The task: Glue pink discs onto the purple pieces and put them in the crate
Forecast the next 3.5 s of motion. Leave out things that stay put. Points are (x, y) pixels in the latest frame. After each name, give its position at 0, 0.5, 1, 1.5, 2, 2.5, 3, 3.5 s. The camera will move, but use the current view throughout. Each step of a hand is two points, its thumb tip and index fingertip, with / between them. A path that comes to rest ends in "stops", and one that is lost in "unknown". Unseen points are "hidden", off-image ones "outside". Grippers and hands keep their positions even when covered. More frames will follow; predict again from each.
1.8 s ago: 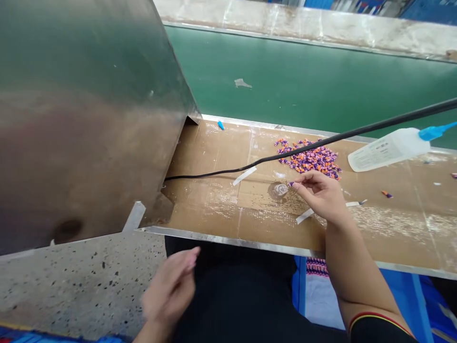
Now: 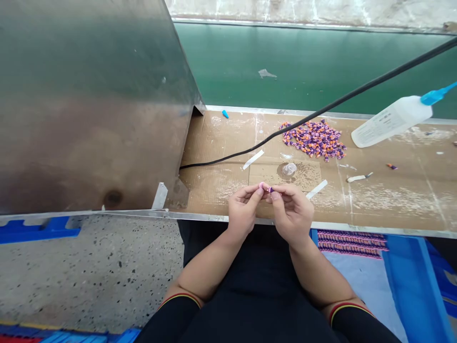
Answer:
small purple and orange piece: (270, 190) (267, 199) (264, 199) (262, 200) (264, 200) (379, 210) hidden hidden
small pink disc: (261, 185) (256, 193) (259, 196) (260, 198) (263, 198) (375, 209) hidden hidden
left hand: (265, 187)/(263, 186) (255, 195)/(257, 194) (258, 199)/(261, 197) (256, 202)/(264, 199) (259, 206)/(268, 199) (285, 194)/(288, 190) (292, 199)/(294, 199) (295, 197)/(299, 198)
right hand: (272, 193)/(268, 189) (268, 202)/(266, 201) (265, 202)/(264, 200) (263, 204)/(262, 202) (266, 204)/(264, 202) (381, 216)/(384, 217) (388, 252)/(389, 256) (382, 251)/(384, 253)

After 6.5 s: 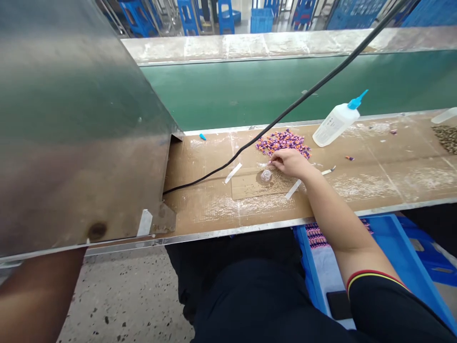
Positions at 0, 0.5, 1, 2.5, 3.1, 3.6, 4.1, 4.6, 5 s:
small purple and orange piece: (270, 163) (275, 162) (272, 168) (250, 200) (248, 201) (246, 202) (247, 202) (248, 203) (311, 186)
small pink disc: hidden hidden (133, 267) (243, 197) (244, 199) (244, 200) (245, 202) (246, 203) (309, 186)
right hand: (272, 163)/(270, 165) (277, 163)/(274, 164) (273, 169)/(271, 171) (253, 201)/(249, 200) (251, 203)/(248, 201) (249, 204)/(244, 202) (250, 205)/(244, 203) (250, 205)/(246, 203) (311, 190)/(306, 185)

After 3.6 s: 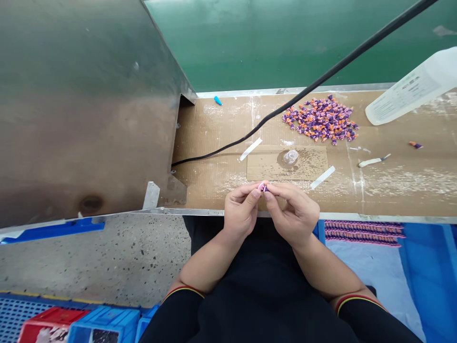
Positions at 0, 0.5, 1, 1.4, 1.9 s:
small purple and orange piece: (264, 189) (265, 190) (265, 191) (352, 178) (372, 189)
small pink disc: (261, 187) (262, 189) (263, 190) (348, 177) (368, 189)
left hand: (263, 190)/(261, 187) (264, 192)/(264, 191) (263, 197)/(265, 190) (276, 193)/(281, 186) (271, 190)/(276, 190)
right hand: (266, 191)/(261, 189) (268, 193)/(260, 192) (267, 193)/(264, 192) (350, 183)/(346, 176) (373, 191)/(366, 180)

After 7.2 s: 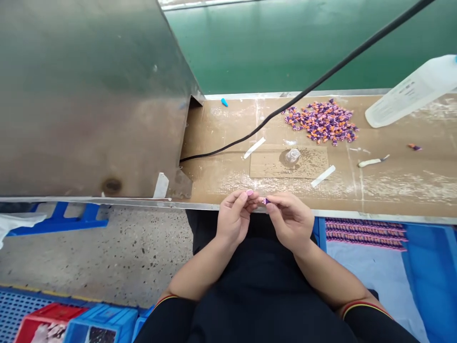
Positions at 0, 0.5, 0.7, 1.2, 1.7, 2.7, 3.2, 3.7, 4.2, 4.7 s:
small purple and orange piece: (266, 201) (264, 198) (262, 198) (258, 197) (259, 199) (347, 186) (347, 179) (348, 178) (345, 179) (344, 180)
small pink disc: (249, 192) (255, 192) (253, 192) (255, 195) (257, 198) (345, 186) (344, 180) stops
left hand: (249, 193)/(250, 193) (256, 193)/(255, 193) (253, 193)/(254, 193) (254, 197)/(255, 195) (256, 203)/(259, 197) (266, 192)/(272, 182) (268, 188)/(274, 188) (272, 186)/(275, 186) (273, 187)/(277, 187) (271, 189)/(272, 188)
right hand: (267, 203)/(262, 201) (267, 200)/(261, 197) (263, 200)/(259, 196) (259, 200)/(255, 198) (260, 202)/(256, 201) (351, 192)/(346, 192) (350, 179)/(344, 185) (349, 182)/(343, 177) (337, 179)/(339, 182) (337, 185)/(341, 174)

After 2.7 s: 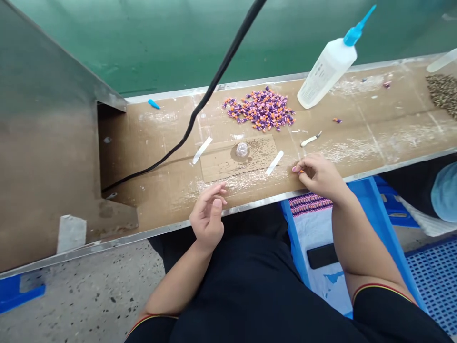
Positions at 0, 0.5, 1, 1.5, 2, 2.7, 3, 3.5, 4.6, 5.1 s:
small purple and orange piece: (296, 169) (294, 162) (294, 161) (293, 162) (292, 163) (290, 163) (331, 163) (356, 203) (351, 202) hidden
small pink disc: (293, 169) (292, 164) (292, 163) (290, 163) (290, 164) (289, 164) (326, 163) hidden hidden hidden
left hand: (217, 199)/(220, 187) (219, 194)/(227, 191) (223, 191)/(227, 189) (225, 191)/(229, 190) (224, 193)/(226, 192) (223, 193)/(226, 192) (226, 191)/(227, 191) (232, 188)/(235, 184) (235, 187)/(238, 183) (235, 191)/(234, 190)
right hand: (299, 173)/(296, 175) (296, 161)/(293, 168) (295, 165)/(291, 161) (287, 164)/(289, 166) (287, 169)/(289, 158) (286, 168)/(282, 160) (327, 165)/(324, 163) (356, 203)/(355, 202) (354, 203)/(352, 201) (364, 207)/(359, 203)

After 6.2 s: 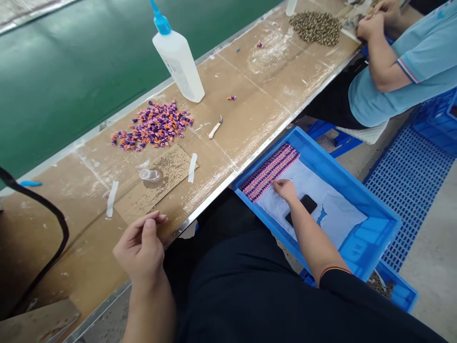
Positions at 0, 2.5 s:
right hand: (270, 181)/(274, 189) (300, 152)/(296, 162)

